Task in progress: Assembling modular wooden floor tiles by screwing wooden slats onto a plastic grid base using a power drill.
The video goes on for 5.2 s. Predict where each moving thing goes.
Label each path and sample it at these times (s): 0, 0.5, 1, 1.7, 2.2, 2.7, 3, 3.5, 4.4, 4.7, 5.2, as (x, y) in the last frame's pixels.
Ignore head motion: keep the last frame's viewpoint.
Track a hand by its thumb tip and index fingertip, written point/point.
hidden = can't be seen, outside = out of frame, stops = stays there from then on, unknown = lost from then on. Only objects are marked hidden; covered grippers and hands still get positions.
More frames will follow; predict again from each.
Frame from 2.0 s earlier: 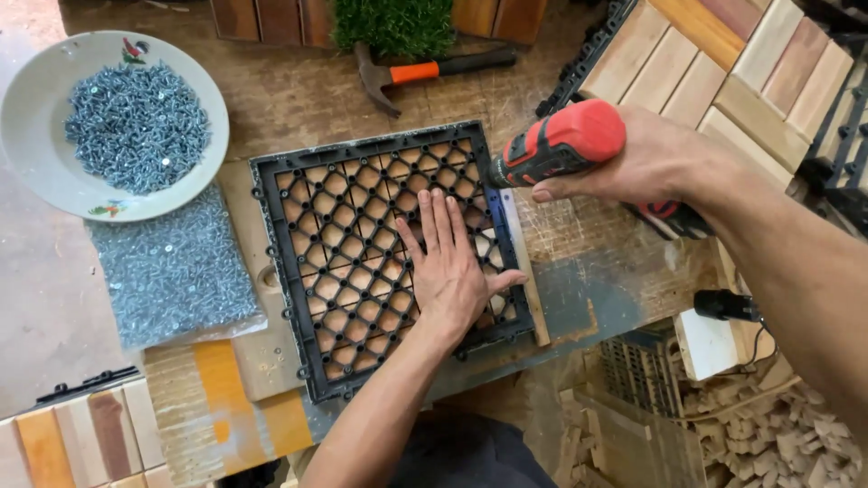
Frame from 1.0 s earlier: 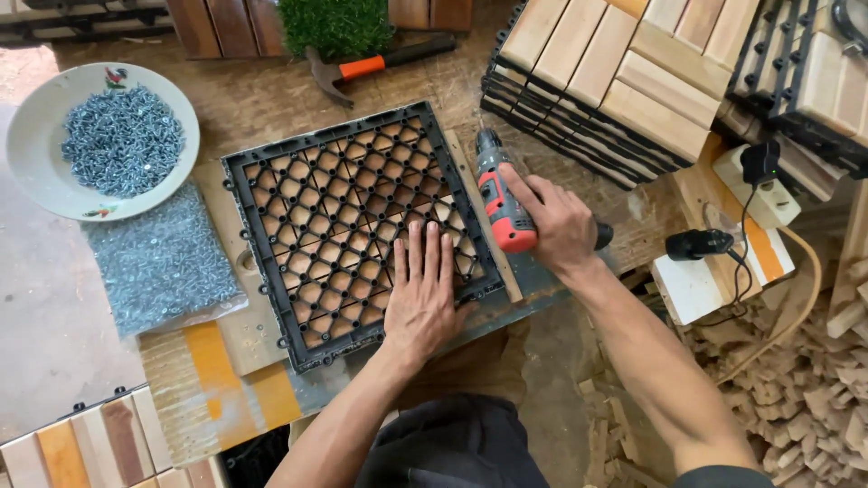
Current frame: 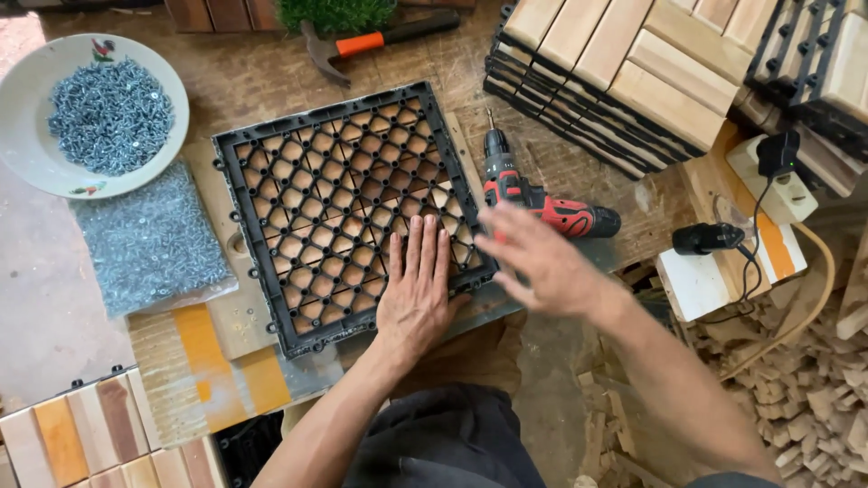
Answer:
red and black cordless drill: (526, 203) (526, 203) (526, 203) (526, 203) (526, 203) (526, 203) (526, 203) (526, 203) (526, 203) (526, 203) (501, 189)
small handful of silver screws: hidden hidden hidden hidden hidden hidden hidden hidden (71, 147) (79, 147) (55, 136)
left hand: (473, 299)/(447, 231) (471, 295)/(444, 233) (469, 302)/(422, 229) (478, 308)/(428, 233) (342, 236)/(276, 195) (208, 179)/(173, 163) (143, 141)/(115, 131) (142, 144)/(127, 129) (66, 127)/(72, 126) (52, 128)/(70, 120) (17, 112)/(57, 114)
right hand: (493, 276)/(468, 239) (488, 285)/(467, 265) (420, 185)/(448, 133) (405, 156)/(436, 99) (401, 153)/(432, 94) (542, 207)/(517, 163) (549, 240)/(519, 176) (549, 233)/(518, 165) (540, 230)/(519, 164) (538, 233)/(519, 166) (513, 210)/(517, 141)

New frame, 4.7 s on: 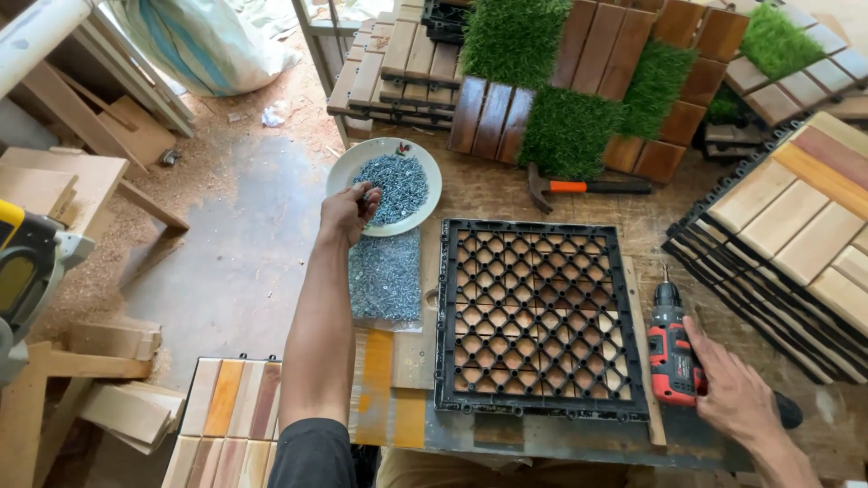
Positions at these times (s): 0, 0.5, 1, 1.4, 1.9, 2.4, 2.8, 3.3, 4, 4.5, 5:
red and black cordless drill: (674, 357) (673, 332) (559, 315) (511, 293) (488, 284) (630, 344) (722, 392) (755, 299) (728, 279) (710, 262) (710, 288)
small handful of silver screws: (366, 201) (362, 191) (362, 198) (372, 207) (408, 235) (512, 279) (587, 305) (549, 253) (555, 261) (552, 261) (561, 263)
left hand: (360, 186)/(371, 184) (356, 174)/(368, 179) (359, 171)/(364, 177) (364, 179)/(372, 182) (396, 207)/(410, 211) (520, 251)/(526, 256) (603, 273)/(616, 282) (550, 239)/(560, 225) (555, 234)/(568, 231) (548, 237)/(553, 235) (568, 242)/(568, 231)
right hand: (693, 389)/(688, 318) (679, 355)/(703, 296) (531, 342)/(555, 273) (484, 317)/(506, 253) (446, 329)/(465, 255) (598, 374)/(620, 302) (688, 411)/(722, 346) (724, 300)/(722, 278) (691, 287)/(694, 291) (668, 280)/(661, 259) (678, 313)/(682, 259)

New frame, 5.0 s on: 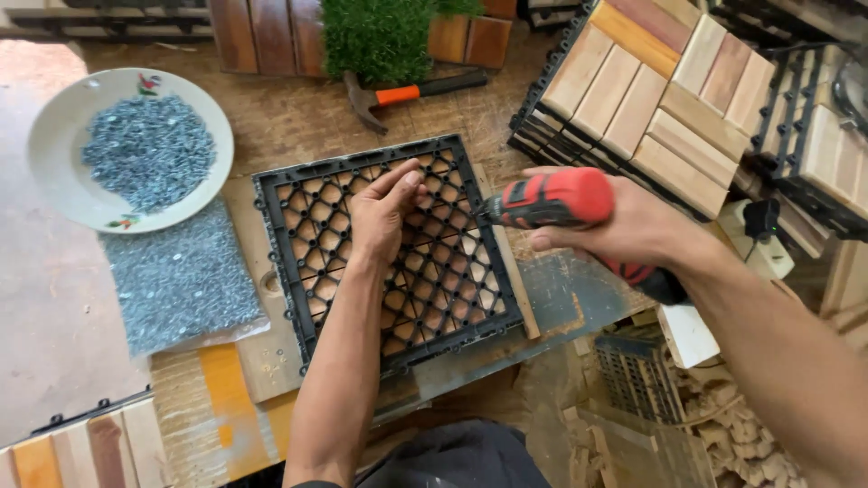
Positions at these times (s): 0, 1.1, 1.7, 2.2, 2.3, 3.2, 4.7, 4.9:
red and black cordless drill: (559, 203) (633, 274) (580, 227) (566, 217) (559, 233) (659, 333) (604, 309) (592, 295)
small handful of silver screws: (411, 201) (433, 272) (415, 247) (423, 255) (415, 258) (446, 279) (422, 271) (418, 274)
left hand: (412, 175)/(409, 159) (444, 238)/(460, 237) (414, 244)/(428, 212) (428, 229)/(438, 229) (421, 239)/(432, 224) (452, 245)/(460, 241) (422, 250)/(429, 240) (416, 262)/(428, 239)
right hand: (533, 244)/(529, 175) (604, 311)/(600, 224) (543, 266)/(536, 210) (537, 261)/(525, 224) (546, 283)/(513, 215) (594, 357)/(588, 326) (575, 357)/(553, 283) (569, 344)/(542, 270)

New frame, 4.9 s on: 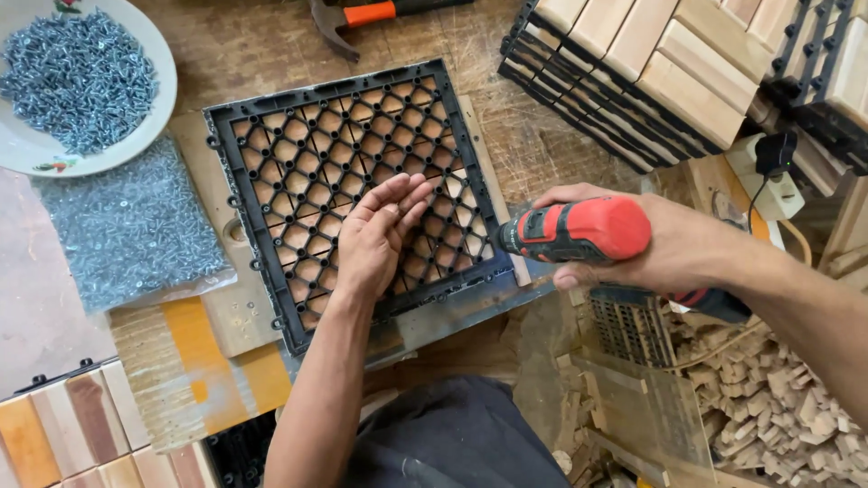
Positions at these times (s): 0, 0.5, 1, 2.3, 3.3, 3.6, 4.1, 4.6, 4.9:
red and black cordless drill: (586, 233) (590, 268) (588, 387) (612, 297) (524, 272) (509, 295) (587, 308) (556, 339) (553, 354)
small handful of silver screws: (397, 220) (392, 241) (423, 292) (380, 308) (348, 283) (354, 278) (359, 284) (390, 279) (402, 295)
left hand: (395, 205)/(407, 180) (395, 230)/(399, 210) (411, 277)/(421, 263) (386, 308)/(398, 262) (356, 286)/(350, 251) (341, 267)/(349, 244) (351, 273)/(364, 249) (371, 282)/(387, 270) (390, 294)/(402, 288)
right hand: (559, 287)/(531, 208) (569, 323)/(539, 229) (558, 426)/(573, 335) (581, 341)/(558, 283) (481, 336)/(481, 279) (509, 353)/(460, 275) (562, 370)/(532, 253) (527, 381)/(523, 285) (534, 405)/(518, 315)

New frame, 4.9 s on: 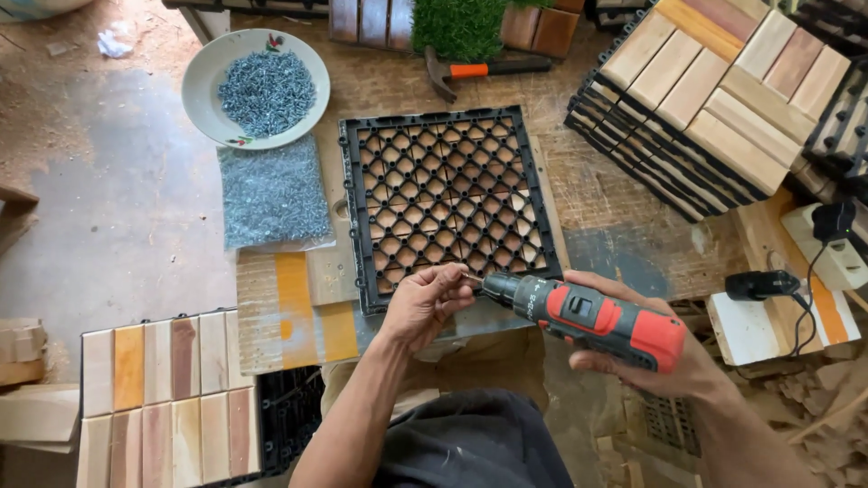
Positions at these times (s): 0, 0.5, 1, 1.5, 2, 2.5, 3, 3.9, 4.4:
red and black cordless drill: (597, 319) (601, 267) (564, 248) (550, 248) (559, 240) (549, 232) (576, 262) (560, 308) (552, 312)
left hand: (456, 271)/(465, 271) (478, 285)/(426, 221) (478, 291)/(426, 228) (478, 291)/(426, 229) (474, 298)/(427, 228) (285, 116)/(273, 126) (282, 117)/(278, 116) (403, 263)/(412, 265) (400, 272)/(413, 273)
right hand: (576, 364)/(568, 282) (575, 305)/(556, 255) (536, 289)/(520, 252) (539, 293)/(507, 234) (540, 297)/(511, 227) (524, 269)/(516, 202) (539, 299)/(541, 229) (539, 360)/(532, 264) (534, 365)/(528, 269)

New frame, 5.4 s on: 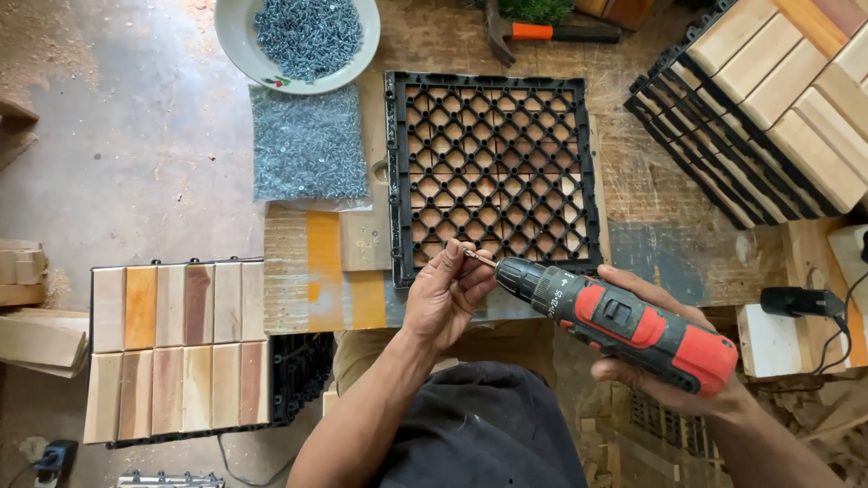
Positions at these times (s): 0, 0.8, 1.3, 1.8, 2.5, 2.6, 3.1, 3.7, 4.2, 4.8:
red and black cordless drill: (629, 327) (619, 269) (586, 256) (577, 266) (568, 270) (569, 274) (627, 252) (623, 262) (588, 257) (583, 287)
silver screw: (468, 252) (494, 258) hidden hidden hidden hidden hidden hidden hidden hidden
few silver screws: hidden hidden hidden hidden hidden hidden hidden (294, 69) (418, 198) (440, 222)
left hand: (453, 247)/(471, 252) (484, 288)/(442, 200) (483, 288)/(441, 201) (483, 290)/(442, 206) (306, 58)/(303, 68) (302, 62)/(304, 65) (289, 51)/(291, 38) (318, 71)/(324, 56) (407, 199)/(412, 189) (428, 220)/(440, 218)
right hand: (598, 371)/(606, 269) (585, 310)/(567, 246) (560, 302)/(543, 249) (559, 310)/(525, 246) (563, 320)/(527, 248) (567, 319)/(521, 240) (603, 305)/(583, 209) (571, 311)/(591, 229) (567, 307)/(569, 216) (565, 331)/(569, 241)

